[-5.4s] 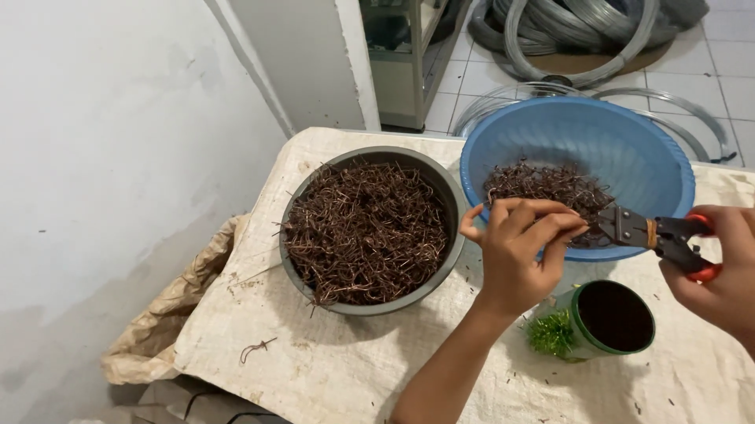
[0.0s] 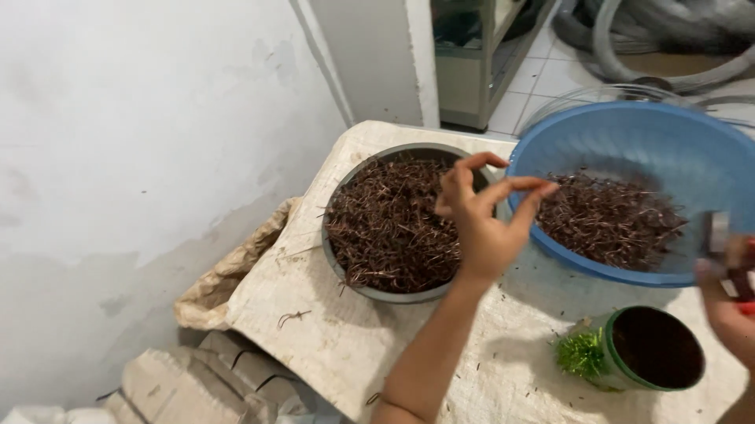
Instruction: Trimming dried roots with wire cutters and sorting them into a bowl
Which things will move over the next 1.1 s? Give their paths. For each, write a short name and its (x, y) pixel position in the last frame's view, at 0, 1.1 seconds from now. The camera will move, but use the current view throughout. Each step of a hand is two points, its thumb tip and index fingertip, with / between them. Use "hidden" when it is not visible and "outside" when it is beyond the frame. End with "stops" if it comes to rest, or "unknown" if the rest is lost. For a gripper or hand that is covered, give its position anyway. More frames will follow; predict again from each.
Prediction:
dried root piece: (556, 184) (577, 205)
left hand: (550, 194)/(538, 186) (572, 209)/(564, 217)

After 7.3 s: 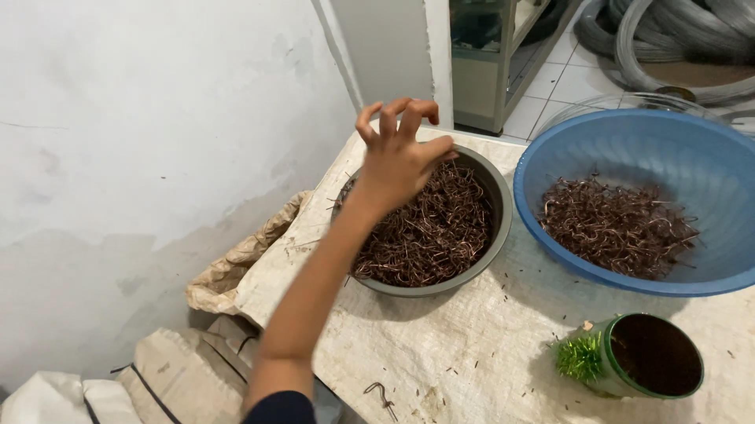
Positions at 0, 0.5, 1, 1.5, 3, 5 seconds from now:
red-handled wire cutters: hidden hidden (694, 264) (695, 270) (701, 245) (752, 276)
dried root piece: (455, 153) (592, 224) (596, 238) (604, 241) (593, 221) hidden
left hand: (453, 145)/(444, 149) (584, 208)/(589, 226) (590, 231)/(593, 242) (593, 236)/(596, 245) (581, 221)/(583, 229) (518, 187)/(518, 166)

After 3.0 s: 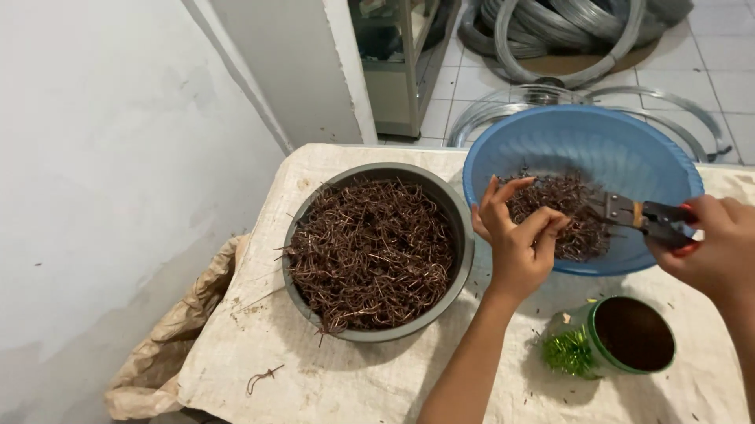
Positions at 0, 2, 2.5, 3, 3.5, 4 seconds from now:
red-handled wire cutters: (639, 216) (696, 238) (630, 227) (624, 225) (622, 220) (604, 210)
dried root piece: hidden (522, 196) (611, 214) (606, 207) (586, 203) (561, 208)
left hand: (561, 221)/(564, 228) (512, 205)/(509, 185) (596, 221)/(596, 205) (600, 217)/(595, 200) (586, 212)/(580, 198) (554, 214)/(555, 215)
right hand: (657, 235)/(684, 218) (685, 235)/(700, 211) (644, 249)/(662, 210) (628, 244)/(651, 208) (635, 235)/(654, 214) (638, 221)/(657, 204)

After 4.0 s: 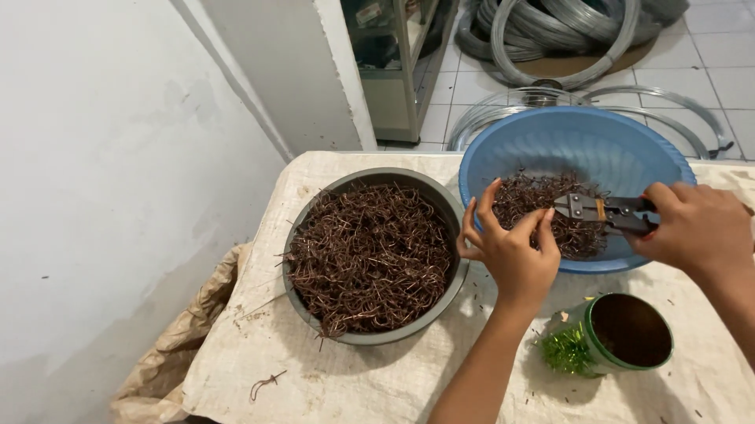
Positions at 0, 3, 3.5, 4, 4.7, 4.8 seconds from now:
red-handled wire cutters: (600, 210) hidden hidden hidden (618, 222) (617, 222)
dried root piece: hidden (373, 190) (384, 182) (555, 209) (559, 202) (560, 201)
left hand: (547, 215)/(548, 216) (368, 194)/(361, 197) (381, 180)/(371, 187) (545, 214)/(542, 206) (547, 206)/(549, 198) (547, 206)/(549, 197)

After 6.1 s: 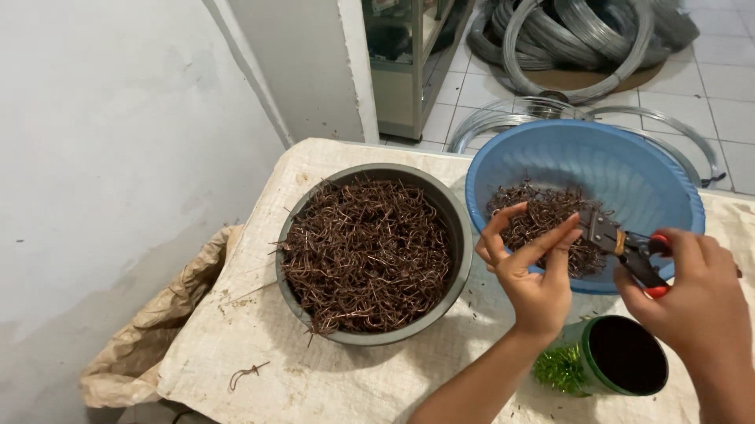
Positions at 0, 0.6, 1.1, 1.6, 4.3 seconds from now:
red-handled wire cutters: (621, 241) (614, 244) (630, 236) (608, 232) hidden
dried root piece: (580, 224) (582, 227) (594, 236) (576, 230) hidden
left hand: (574, 230)/(570, 217) (580, 235)/(572, 223) (592, 242)/(579, 245) (575, 234)/(561, 247) (441, 181)/(438, 175)
right hand: (626, 276)/(660, 239) (606, 270)/(638, 242) (646, 251)/(674, 234) (641, 249)/(672, 242) unknown

